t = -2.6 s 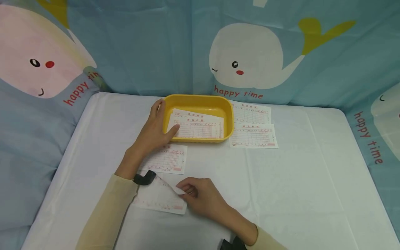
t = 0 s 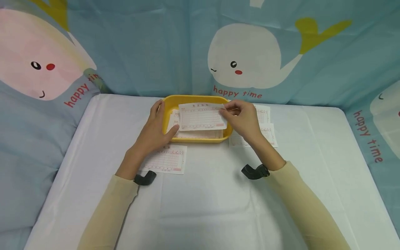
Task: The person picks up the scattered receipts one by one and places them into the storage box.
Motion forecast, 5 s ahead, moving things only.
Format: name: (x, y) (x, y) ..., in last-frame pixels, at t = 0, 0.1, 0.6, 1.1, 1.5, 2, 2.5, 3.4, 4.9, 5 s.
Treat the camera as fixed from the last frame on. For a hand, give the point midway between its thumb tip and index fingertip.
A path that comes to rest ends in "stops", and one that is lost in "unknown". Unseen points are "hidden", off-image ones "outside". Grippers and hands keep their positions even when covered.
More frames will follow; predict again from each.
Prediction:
white receipt with red print: (202, 117) (201, 118) (196, 116) (195, 126) stops
right hand: (218, 110) (215, 110) (209, 104) (208, 95) (214, 99) (224, 109) (241, 117) (259, 127) (266, 133) (266, 134)

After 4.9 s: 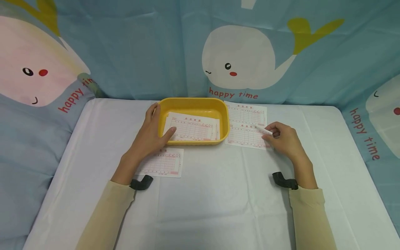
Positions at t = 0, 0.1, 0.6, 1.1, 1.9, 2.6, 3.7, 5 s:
white receipt with red print: (249, 136) (249, 136) (251, 133) (254, 123) (258, 106) (217, 109) (189, 127) (189, 127)
right hand: (263, 134) (263, 135) (264, 136) (268, 128) (277, 106) (234, 103) (219, 95) (244, 108)

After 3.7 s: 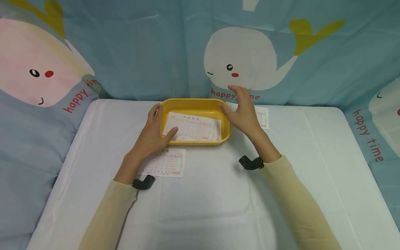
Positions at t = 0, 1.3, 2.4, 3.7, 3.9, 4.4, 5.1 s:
white receipt with red print: (258, 117) (258, 117) (258, 117) (249, 118) (251, 116) (253, 114) (255, 103)
right hand: (220, 96) (245, 109) (259, 113) (262, 119) (265, 116) (270, 114) (273, 105)

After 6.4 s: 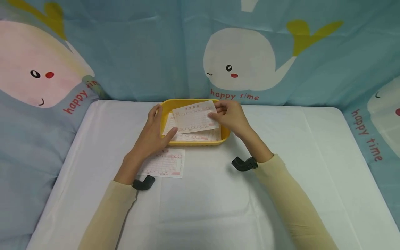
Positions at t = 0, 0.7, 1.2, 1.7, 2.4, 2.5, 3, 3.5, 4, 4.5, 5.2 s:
white receipt with red print: (196, 117) (186, 131) stops
white receipt with red print: (162, 162) (162, 162) (162, 162) (162, 162) (162, 162) (162, 162) (162, 165) (162, 165) (168, 161) (170, 164) (177, 165)
right hand: (207, 112) (201, 111) (187, 138) (177, 156) (172, 160) (172, 160) (173, 164) (175, 167) (182, 163) (187, 164) (194, 155)

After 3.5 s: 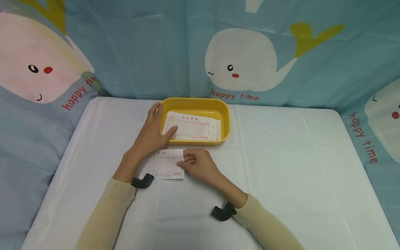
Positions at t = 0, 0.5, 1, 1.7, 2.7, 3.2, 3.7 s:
white receipt with red print: (161, 164) (168, 160) (170, 163) (177, 164) (202, 113) (197, 114) (195, 116)
right hand: (175, 165) (181, 162) (187, 163) (195, 154) (221, 110) (212, 110) (215, 99)

